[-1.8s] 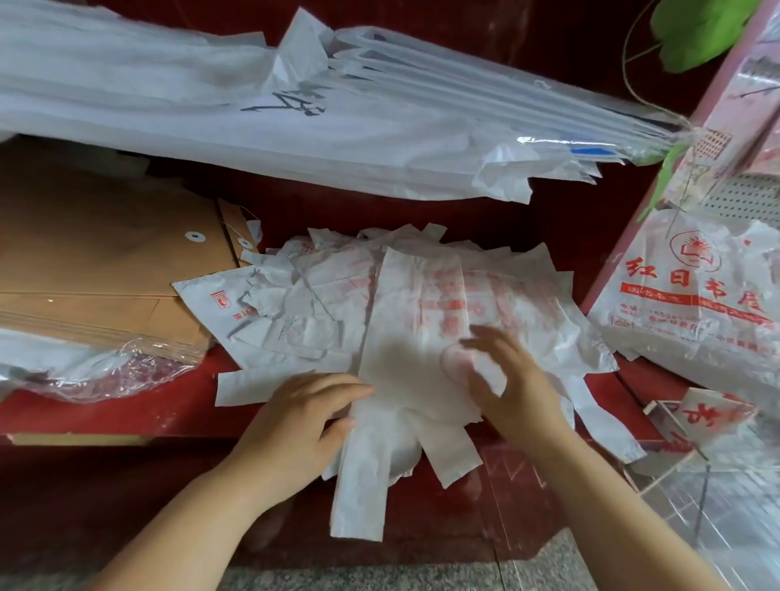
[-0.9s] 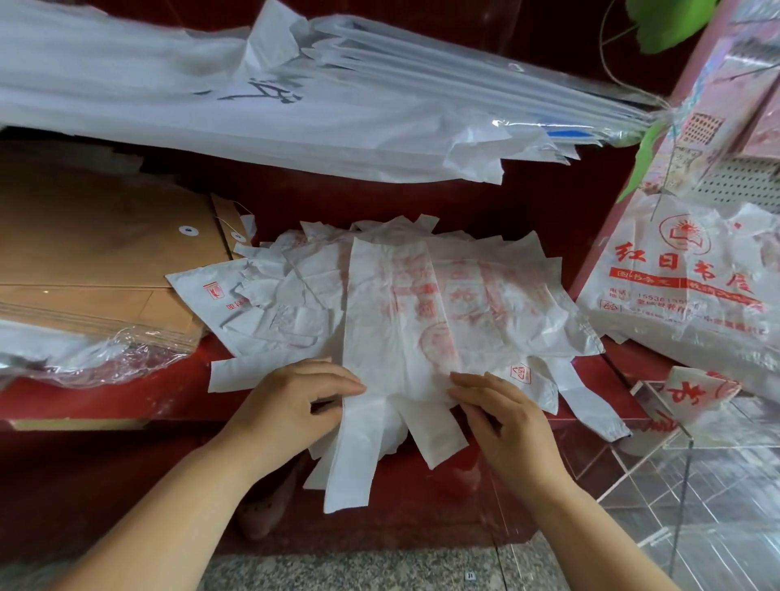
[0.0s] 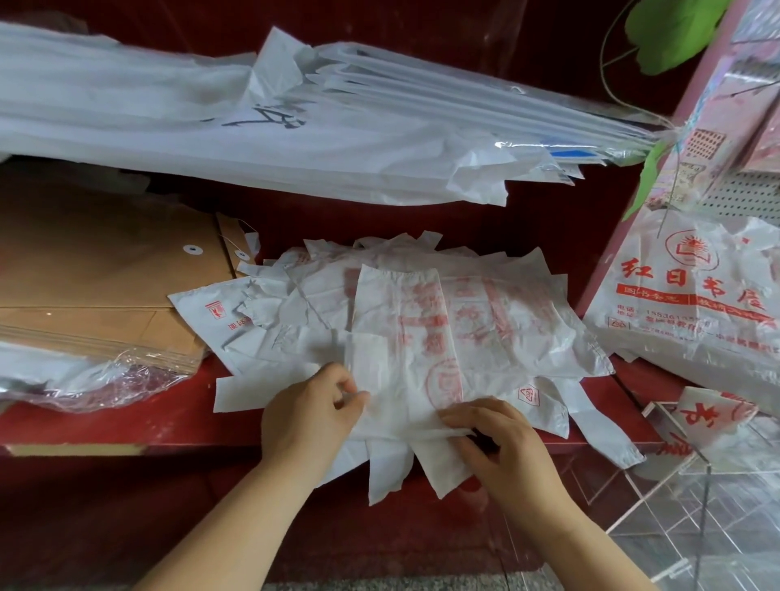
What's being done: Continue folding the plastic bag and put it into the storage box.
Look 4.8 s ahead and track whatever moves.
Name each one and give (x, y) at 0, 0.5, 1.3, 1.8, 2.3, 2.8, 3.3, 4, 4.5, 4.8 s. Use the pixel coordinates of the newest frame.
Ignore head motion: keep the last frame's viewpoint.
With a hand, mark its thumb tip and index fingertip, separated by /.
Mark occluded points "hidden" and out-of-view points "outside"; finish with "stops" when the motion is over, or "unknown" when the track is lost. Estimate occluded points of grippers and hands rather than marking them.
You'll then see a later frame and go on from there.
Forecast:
white plastic bag with faint red print: (407, 359) (403, 367) (399, 362) (384, 367) (383, 368) (386, 372) (391, 371) (385, 380) (386, 384) (391, 387)
left hand: (369, 374)/(353, 383) (371, 446)/(389, 413) (356, 388)/(360, 405) (345, 371)/(326, 337) (349, 376)/(338, 358) (367, 438)/(390, 374) (352, 407)/(367, 356) (343, 377)/(320, 319) (377, 445)/(376, 404) (373, 414)/(383, 371)
right hand: (451, 436)/(434, 416) (450, 430)/(433, 426) (467, 401)/(449, 403) (441, 367)/(442, 376) (436, 372)/(449, 389) (436, 413)/(420, 368) (438, 410)/(424, 372) (433, 363)/(437, 347) (428, 398)/(430, 361) (441, 426)/(420, 366)

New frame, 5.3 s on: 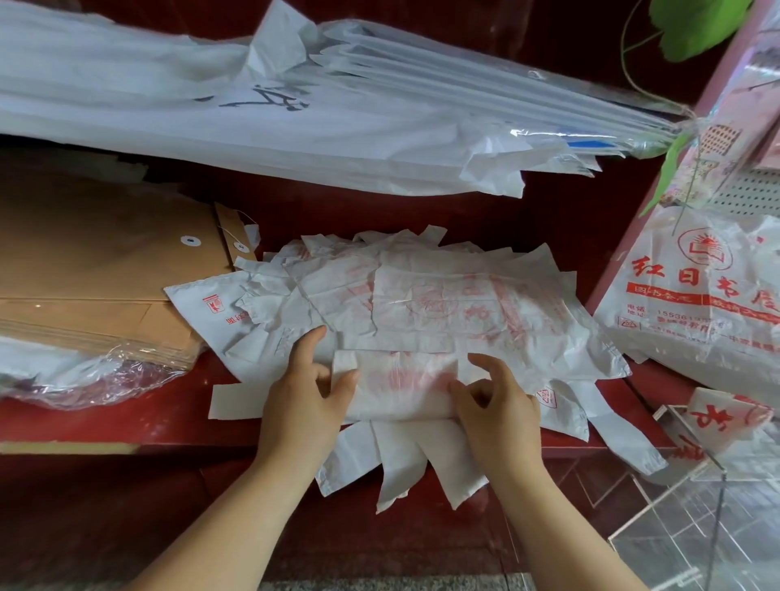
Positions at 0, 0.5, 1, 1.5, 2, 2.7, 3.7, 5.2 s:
white plastic bag with faint red print: (397, 386) (416, 395) (430, 378) (501, 412) (651, 460) (712, 324) (763, 407) (724, 409)
left hand: (352, 361)/(322, 312) (410, 425)/(404, 382) (378, 389)/(390, 376) (483, 419)/(474, 444) (662, 417)/(685, 413) (692, 285)/(706, 291) (767, 392)/(760, 399) (378, 409)/(351, 438)
right hand: (452, 374)/(461, 350) (442, 374)/(439, 350) (451, 387)/(442, 359) (518, 436)/(519, 431) (655, 452)/(661, 459) (757, 429)/(720, 393) (761, 437)/outside (457, 350)/(445, 330)

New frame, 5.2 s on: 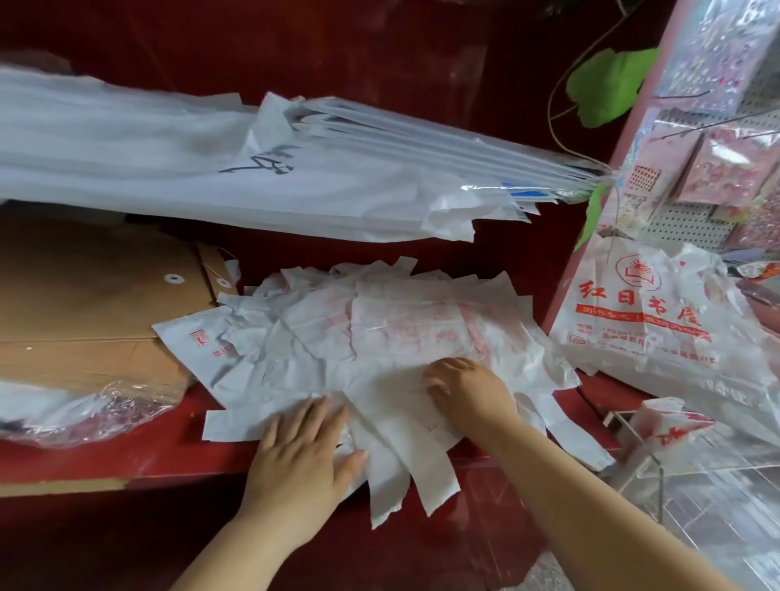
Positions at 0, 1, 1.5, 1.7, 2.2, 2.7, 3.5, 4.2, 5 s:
white plastic bag with bold red print: (408, 339) (399, 392) (397, 405) (391, 395) (392, 397) (394, 396) (391, 397) (408, 392) (403, 391)
left hand: (359, 429)/(333, 461) (294, 437)/(328, 428) (251, 392)/(258, 388) (266, 347)/(266, 348) (275, 349)/(255, 406) (288, 353)/(259, 405) (287, 374)/(266, 341) (382, 413)/(352, 352) (393, 423)/(365, 447)
right hand: (428, 371)/(417, 353) (471, 465)/(460, 439) (532, 400)/(528, 418) (511, 367)/(510, 391) (492, 356)/(500, 383) (500, 343)/(499, 347) (483, 353)/(480, 359) (504, 389)/(511, 373) (493, 417)/(487, 416)

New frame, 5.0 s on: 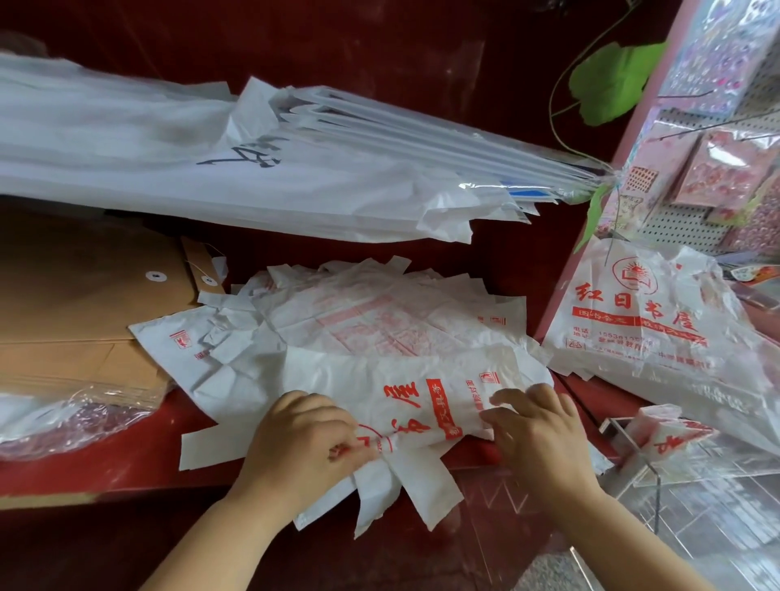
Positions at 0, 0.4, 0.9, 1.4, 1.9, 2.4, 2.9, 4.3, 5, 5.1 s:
left hand: (385, 433)/(356, 457) (350, 365)/(338, 334) (348, 356)/(339, 370) (345, 404)/(327, 378) (321, 419)/(360, 394) (359, 461)/(383, 449) (367, 407)/(358, 411) (358, 416)/(362, 429) (345, 416)/(347, 386) (347, 420)/(347, 390)
right hand: (489, 424)/(483, 423) (509, 438)/(512, 429) (524, 338)/(513, 343) (463, 386)/(461, 335) (444, 448)/(420, 425) (439, 450)/(415, 428) (437, 464)/(431, 453) (443, 416)/(470, 467) (439, 415)/(456, 446) (440, 418)/(460, 447)

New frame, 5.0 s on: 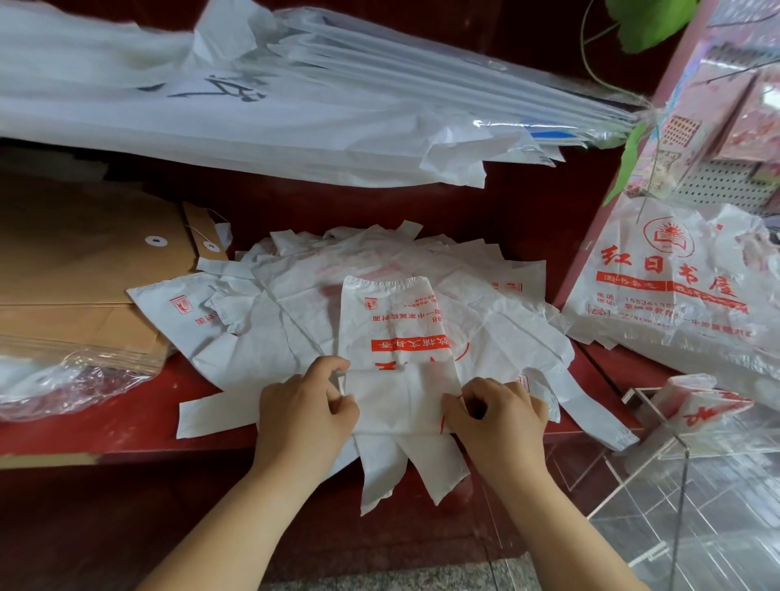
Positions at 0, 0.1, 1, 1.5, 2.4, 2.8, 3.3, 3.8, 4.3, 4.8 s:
white plastic bag with bold red print: (395, 361) (396, 362) (402, 369) (397, 364) (410, 379) (414, 381) (415, 387) (419, 398) (454, 389) (566, 384)
left hand: (349, 383)/(351, 352) (351, 387)/(351, 357) (377, 423)/(393, 382) (345, 355)/(350, 376) (396, 452)/(389, 346) (378, 394)/(379, 384) (369, 364)/(351, 325) (410, 434)/(400, 380) (415, 387)/(423, 379) (536, 376)/(544, 355)
right hand: (448, 383)/(465, 414) (449, 386)/(470, 416) (458, 434)/(433, 373) (448, 377)/(449, 352) (430, 430)/(426, 385) (448, 408)/(449, 375) (462, 381)/(470, 340) (427, 426)/(438, 358) (474, 388)/(470, 372) (599, 400)/(608, 389)

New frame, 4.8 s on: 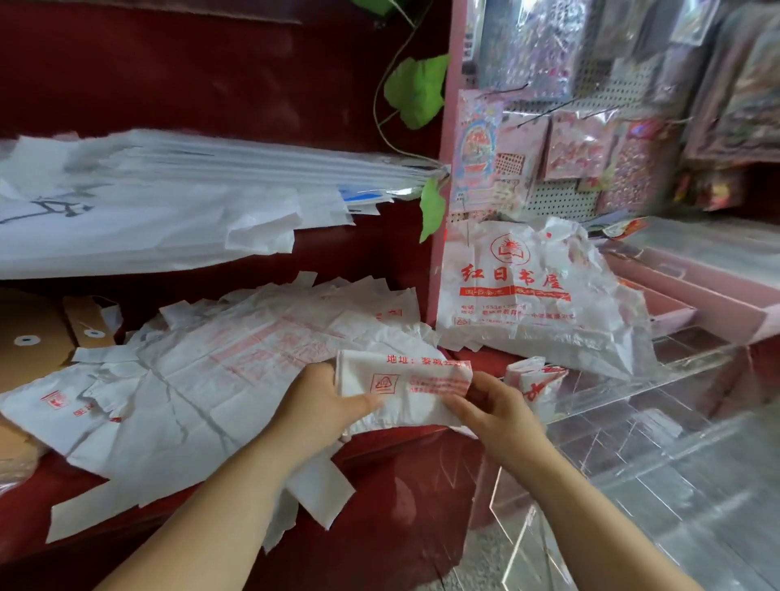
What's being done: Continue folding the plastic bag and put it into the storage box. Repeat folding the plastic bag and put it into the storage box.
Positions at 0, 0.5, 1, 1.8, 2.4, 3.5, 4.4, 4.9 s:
white plastic bag with bold red print: (405, 390) (472, 337) (524, 343) (551, 355) (539, 361) (538, 366) (537, 381) (531, 383)
left hand: (381, 389)/(380, 370) (450, 330)/(451, 317) (505, 343)/(517, 337) (532, 354)/(537, 352) (555, 354)/(540, 316) (563, 370)/(547, 365) (530, 370)/(531, 353) (454, 418)/(467, 420)
right hand: (437, 396)/(434, 386) (526, 358)/(512, 346) (549, 396)/(551, 362) (555, 387)/(569, 356) (555, 386)/(558, 370) (545, 381)/(547, 353) (546, 384)/(536, 358) (515, 368)/(500, 357)

